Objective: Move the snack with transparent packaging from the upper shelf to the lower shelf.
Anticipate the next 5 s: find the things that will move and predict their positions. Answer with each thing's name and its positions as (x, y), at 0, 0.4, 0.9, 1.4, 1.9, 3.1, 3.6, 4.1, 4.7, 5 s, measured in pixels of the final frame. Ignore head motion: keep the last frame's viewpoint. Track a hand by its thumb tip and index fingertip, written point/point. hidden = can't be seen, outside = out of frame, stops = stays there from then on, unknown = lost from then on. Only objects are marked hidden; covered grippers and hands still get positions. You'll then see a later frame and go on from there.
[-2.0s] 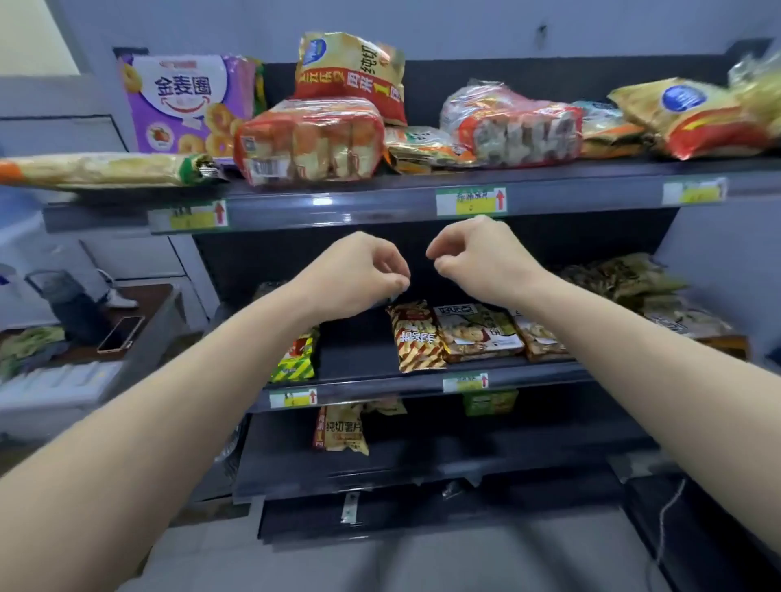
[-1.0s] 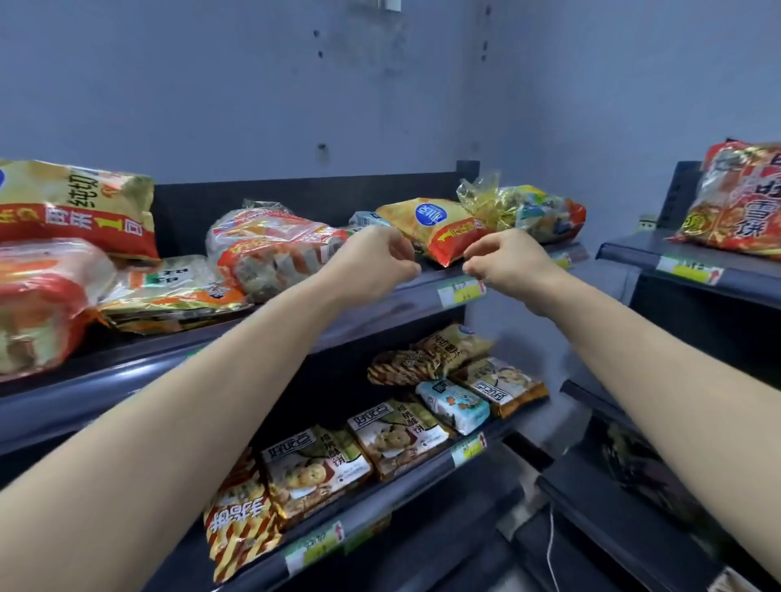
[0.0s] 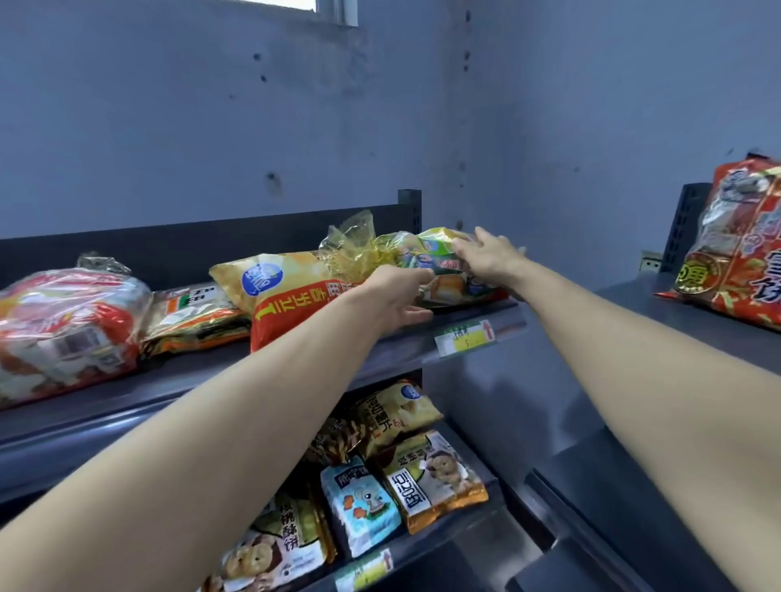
clear snack bag with green label and gold top: (439, 264) (462, 253) (453, 246) hidden hidden (87, 584) (72, 502) (120, 475) (128, 470) (112, 479)
left hand: (437, 275)/(427, 278) (447, 239)/(409, 255) (421, 219)/(396, 198) (253, 330)/(240, 292) outside/(88, 557) (29, 574)/(31, 586) (32, 500)/(40, 487) (90, 492)/(92, 476) (93, 487)/(77, 488) (80, 514)/(71, 521)
right hand: (457, 236)/(478, 227) (466, 240)/(478, 253) (487, 198)/(515, 194) (363, 378)/(361, 355) outside/(220, 563) (138, 546)/(149, 523) (124, 454)/(138, 447) (144, 472)/(161, 455) (156, 476)/(177, 464) (126, 505)/(157, 485)

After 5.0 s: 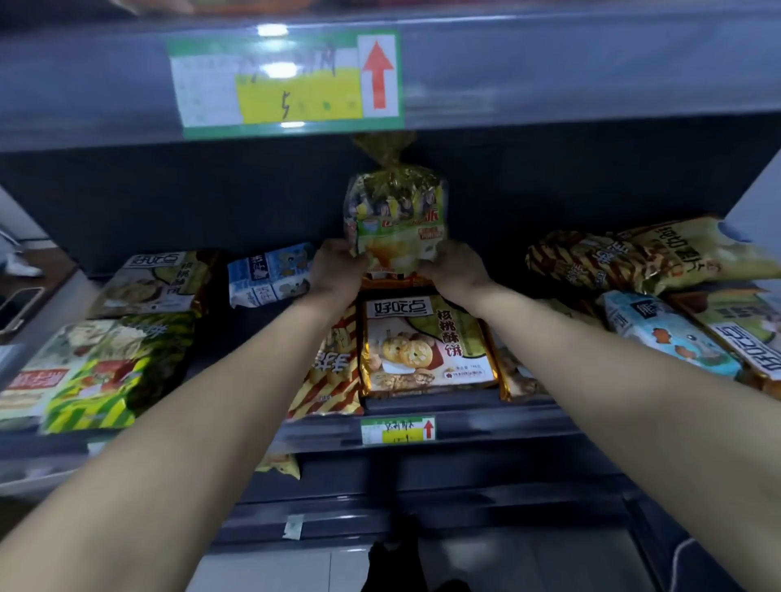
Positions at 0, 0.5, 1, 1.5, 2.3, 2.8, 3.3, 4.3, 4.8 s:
clear snack bag with red and pink label: outside outside outside outside outside hidden (668, 367) (425, 229) (419, 237)
left hand: (368, 252)/(351, 259) (411, 274)/(395, 253) unknown
right hand: (413, 257)/(429, 249) (433, 257)/(433, 238) unknown

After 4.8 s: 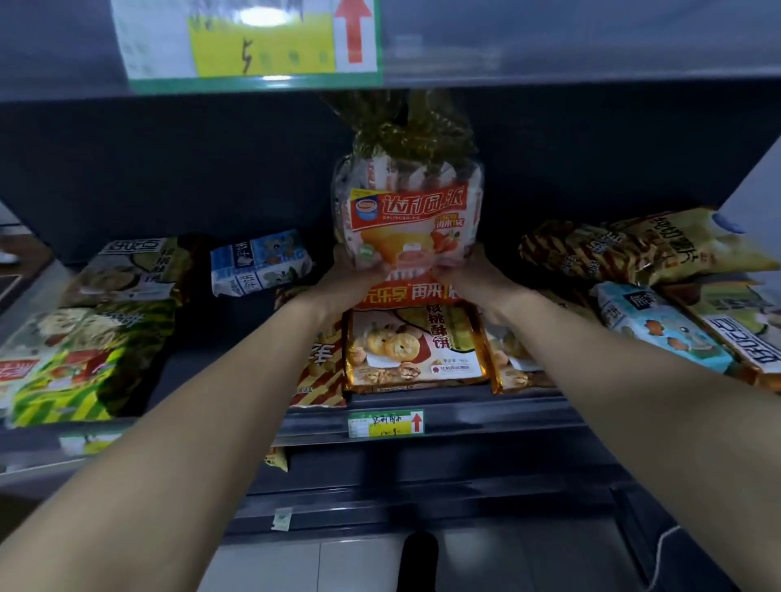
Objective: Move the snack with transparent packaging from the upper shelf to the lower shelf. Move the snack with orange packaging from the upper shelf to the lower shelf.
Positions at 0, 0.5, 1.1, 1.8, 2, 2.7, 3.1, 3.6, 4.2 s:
clear snack bag with red and pink label: (409, 226) (363, 219) (412, 219) (390, 234) (391, 238) (392, 249) stops
left hand: (393, 259)/(362, 238) (341, 251)/(336, 236) (390, 252)/(360, 231) (381, 283)/(367, 270) (364, 278)/(354, 275) (374, 295)/(361, 297) (421, 364)/(390, 331) unknown
right hand: (424, 270)/(444, 244) (385, 271)/(403, 242) (441, 268)/(458, 233) (413, 268)/(435, 242) (397, 285)/(415, 269) (401, 306)/(411, 288) (434, 369)/(446, 295) unknown

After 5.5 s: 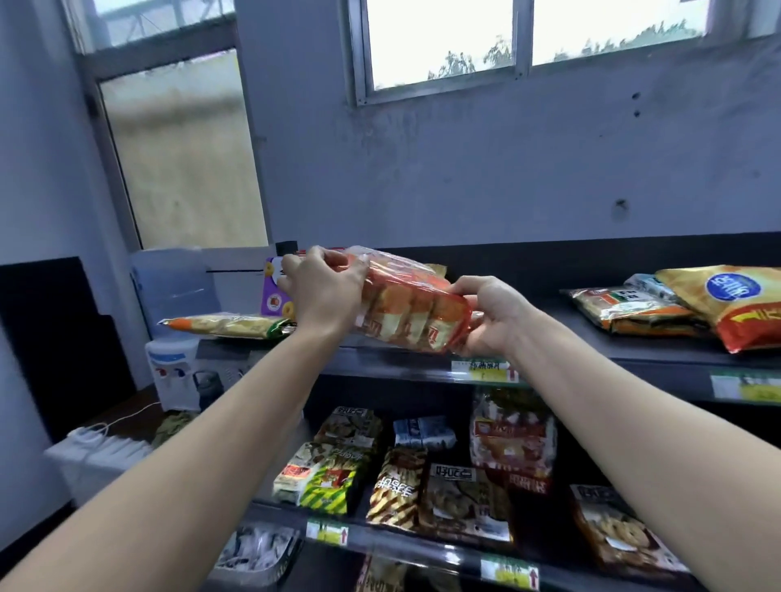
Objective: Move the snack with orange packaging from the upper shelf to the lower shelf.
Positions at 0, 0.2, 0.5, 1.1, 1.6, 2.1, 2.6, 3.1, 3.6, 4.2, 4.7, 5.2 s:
orange Daliyuan pie bag: (400, 300) (405, 307) (453, 338) (587, 481) (528, 473) (521, 450) (527, 447) (526, 431) (528, 425) (528, 420) (518, 443) (522, 454)
left hand: (363, 247)/(342, 257) (369, 279)/(326, 285) (460, 345)/(380, 340) (565, 525)/(525, 479) (504, 491)/(488, 476) (507, 454)/(478, 451) (513, 462)/(491, 455) (503, 443)/(489, 450) (504, 437)/(489, 439) (500, 431)/(476, 430) (494, 447)/(480, 442) (490, 439)/(472, 444)
right hand: (438, 296)/(440, 299) (462, 331)/(449, 313) (536, 406)/(502, 348) (671, 554)/(650, 495) (566, 511)/(564, 469) (539, 486)/(555, 460) (535, 483)/(556, 472) (534, 457)/(557, 448) (539, 443)/(562, 436) (542, 438)/(563, 434) (531, 476)/(555, 467) (529, 485)/(557, 494)

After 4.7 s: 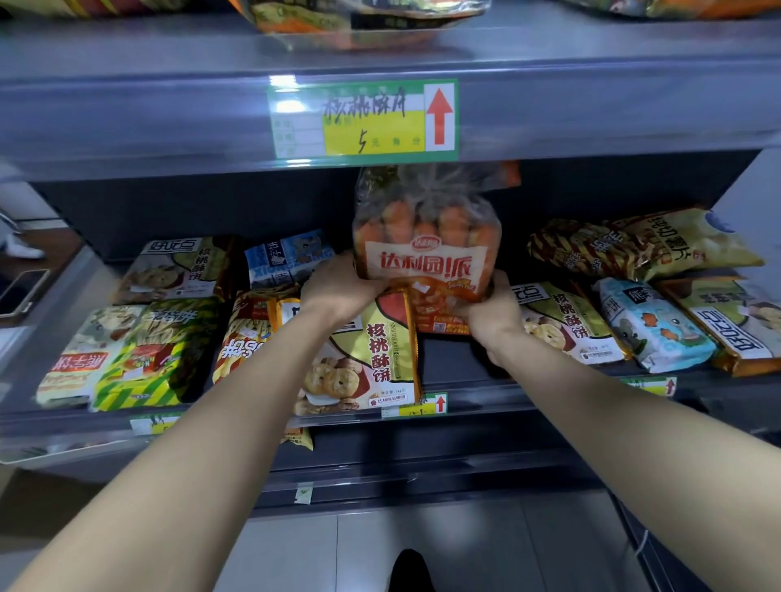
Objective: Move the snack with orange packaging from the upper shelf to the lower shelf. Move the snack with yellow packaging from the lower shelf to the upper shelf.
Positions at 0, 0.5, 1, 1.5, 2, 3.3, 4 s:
orange Daliyuan pie bag: (426, 259) (432, 275) (413, 279) stops
yellow walnut cookie pack: (360, 354) (360, 354) (354, 348) (349, 347) (375, 390) outside outside
left hand: (393, 271)/(371, 265) (386, 262)/(359, 273) (337, 316)/(327, 284) (313, 333)/(279, 320) (300, 390)/(316, 358) unknown
right hand: (442, 297)/(471, 279) (438, 309)/(470, 308) (409, 299)/(396, 331) (382, 377)/(384, 350) (447, 405)/(425, 400) outside outside

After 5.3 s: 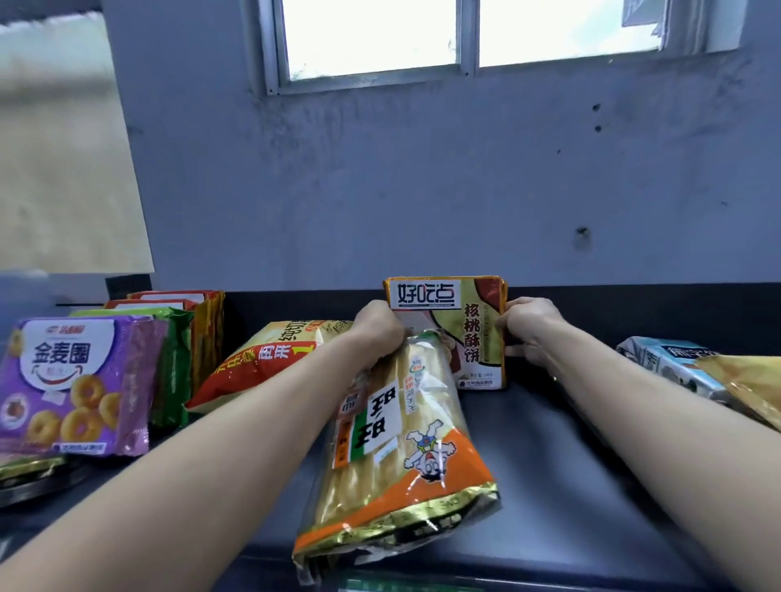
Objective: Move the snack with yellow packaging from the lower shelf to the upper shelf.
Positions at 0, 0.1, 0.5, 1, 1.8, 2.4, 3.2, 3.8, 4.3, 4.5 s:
yellow walnut cookie pack: (448, 330) (438, 323) (415, 332) stops
orange and gold rice cracker pack: (397, 446) (397, 446) (397, 446) (407, 451) (314, 436) (288, 415) stops
left hand: (404, 326)/(407, 323) (391, 317)/(395, 314) (383, 340)/(351, 321) (464, 354)/(441, 358) (247, 350)/(244, 351) (516, 434)/(535, 445) outside outside outside outside
right hand: (505, 332)/(494, 313) (495, 326)/(484, 309) (452, 325)/(452, 324) (480, 302)/(501, 292) (390, 328)/(386, 337) (540, 431)/(520, 444) outside outside outside outside

